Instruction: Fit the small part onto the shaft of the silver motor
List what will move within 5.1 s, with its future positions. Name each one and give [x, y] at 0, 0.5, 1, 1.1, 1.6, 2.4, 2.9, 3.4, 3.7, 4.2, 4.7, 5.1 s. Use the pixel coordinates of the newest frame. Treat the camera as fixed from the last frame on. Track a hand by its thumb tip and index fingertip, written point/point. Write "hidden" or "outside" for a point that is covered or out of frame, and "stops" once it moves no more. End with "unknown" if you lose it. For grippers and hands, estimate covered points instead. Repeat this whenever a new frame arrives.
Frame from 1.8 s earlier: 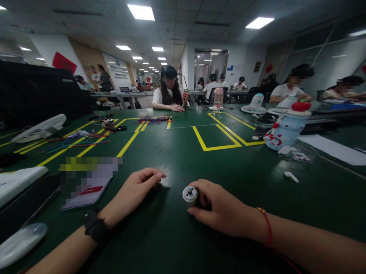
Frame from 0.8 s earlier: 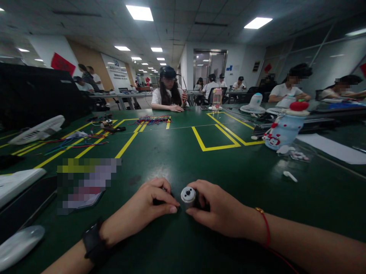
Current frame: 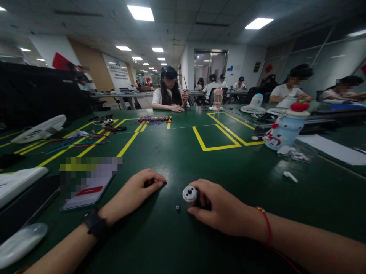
small metal pinion gear: [178, 208] [178, 208] [183, 189] [186, 187] [188, 189] [188, 190] [190, 192] [190, 192] [190, 192] [189, 187] [177, 204] [177, 205]
left hand: [165, 181]/[167, 183] [174, 210]/[176, 199] [179, 188]/[183, 192] [181, 187]/[185, 189] [182, 188]/[186, 189] [181, 191]/[194, 187] [173, 185]/[182, 182] [157, 170]/[159, 170] [170, 186]/[172, 181] [185, 186]/[190, 186] [177, 205]/[180, 206] [169, 183]/[173, 184]

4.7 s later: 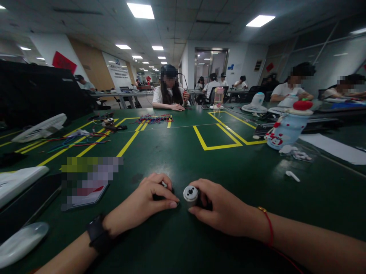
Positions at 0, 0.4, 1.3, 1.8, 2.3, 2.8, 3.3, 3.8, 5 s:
small metal pinion gear: [178, 203] [177, 205] [182, 192] [190, 191] [191, 192] [191, 192] [190, 188] [178, 202] [177, 205]
left hand: [177, 204]/[180, 206] [169, 183]/[173, 184] [180, 194]/[184, 193] [186, 193]/[196, 187] [155, 165]/[159, 169] [171, 182]/[171, 175] [187, 188]/[191, 188] [177, 202]/[181, 203] [173, 208]/[176, 196]

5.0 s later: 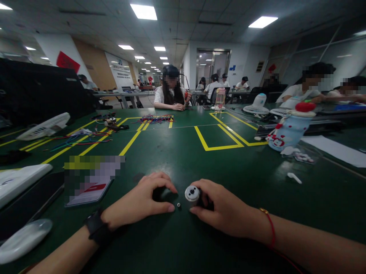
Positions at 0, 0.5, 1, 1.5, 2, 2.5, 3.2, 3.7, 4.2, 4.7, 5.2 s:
small metal pinion gear: [178, 205] [188, 185] [191, 191] [191, 191] [191, 191] [183, 185] [180, 206] [180, 206] [182, 186] [191, 187] [191, 190]
left hand: [174, 208]/[177, 195] [184, 186]/[190, 181] [181, 184]/[191, 178] [162, 168]/[165, 170] [183, 196]/[189, 190] [181, 187]/[187, 187] [172, 187]/[179, 183] [169, 191]/[171, 184] [181, 188]/[185, 188] [188, 187]/[194, 186] [170, 173]/[172, 175]

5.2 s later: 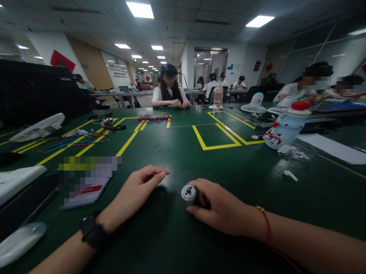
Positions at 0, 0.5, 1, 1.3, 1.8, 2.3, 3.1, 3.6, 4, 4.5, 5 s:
small metal pinion gear: [189, 190] [189, 190] [190, 189] [178, 190] [178, 205] [178, 205] [187, 186] stops
left hand: [167, 173]/[169, 175] [162, 171]/[164, 174] [187, 190]/[193, 187] [178, 190]/[181, 191] [174, 191]/[179, 189] [165, 184]/[168, 182] [184, 187]/[192, 183] [185, 190]/[194, 187] [156, 168]/[158, 164] [149, 166]/[152, 163] [185, 189]/[190, 186]

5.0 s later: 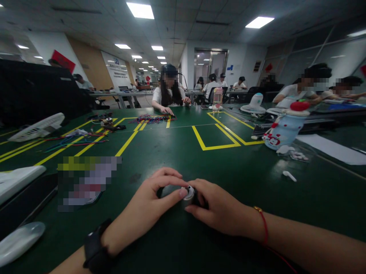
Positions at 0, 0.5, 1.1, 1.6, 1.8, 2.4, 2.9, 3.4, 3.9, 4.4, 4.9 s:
small metal pinion gear: [188, 189] [177, 193] [177, 206] [177, 206] [178, 206] [187, 191] [187, 191] [187, 191] [188, 190] [179, 205] [175, 205]
left hand: [184, 189]/[189, 186] [176, 192]/[179, 194] [166, 185]/[171, 187] [167, 199]/[170, 190] [179, 210]/[181, 205] [187, 192]/[195, 187] [148, 163]/[151, 162] [173, 182]/[180, 176] [185, 192]/[191, 190] [178, 207]/[180, 207] [175, 201]/[180, 196]

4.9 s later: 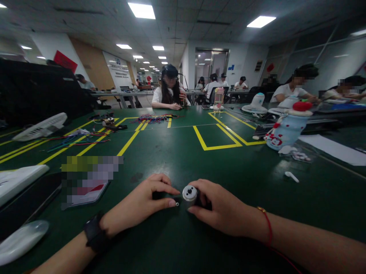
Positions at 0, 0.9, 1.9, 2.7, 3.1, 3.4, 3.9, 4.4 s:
small metal pinion gear: [177, 204] [177, 204] [189, 190] [190, 191] [190, 191] [190, 186] [178, 202] [176, 204]
left hand: [177, 201]/[182, 196] [170, 204]/[174, 197] [183, 192]/[195, 187] [158, 167]/[160, 169] [181, 192]/[185, 184] [187, 184]/[192, 184] [178, 204]/[182, 204] [165, 177]/[168, 179]
right hand: [193, 211]/[188, 197] [196, 211]/[190, 198] [194, 210]/[182, 186] [191, 212]/[187, 193] [192, 212]/[188, 195] [191, 211]/[189, 197] [192, 212]/[188, 195] [193, 211]/[188, 194]

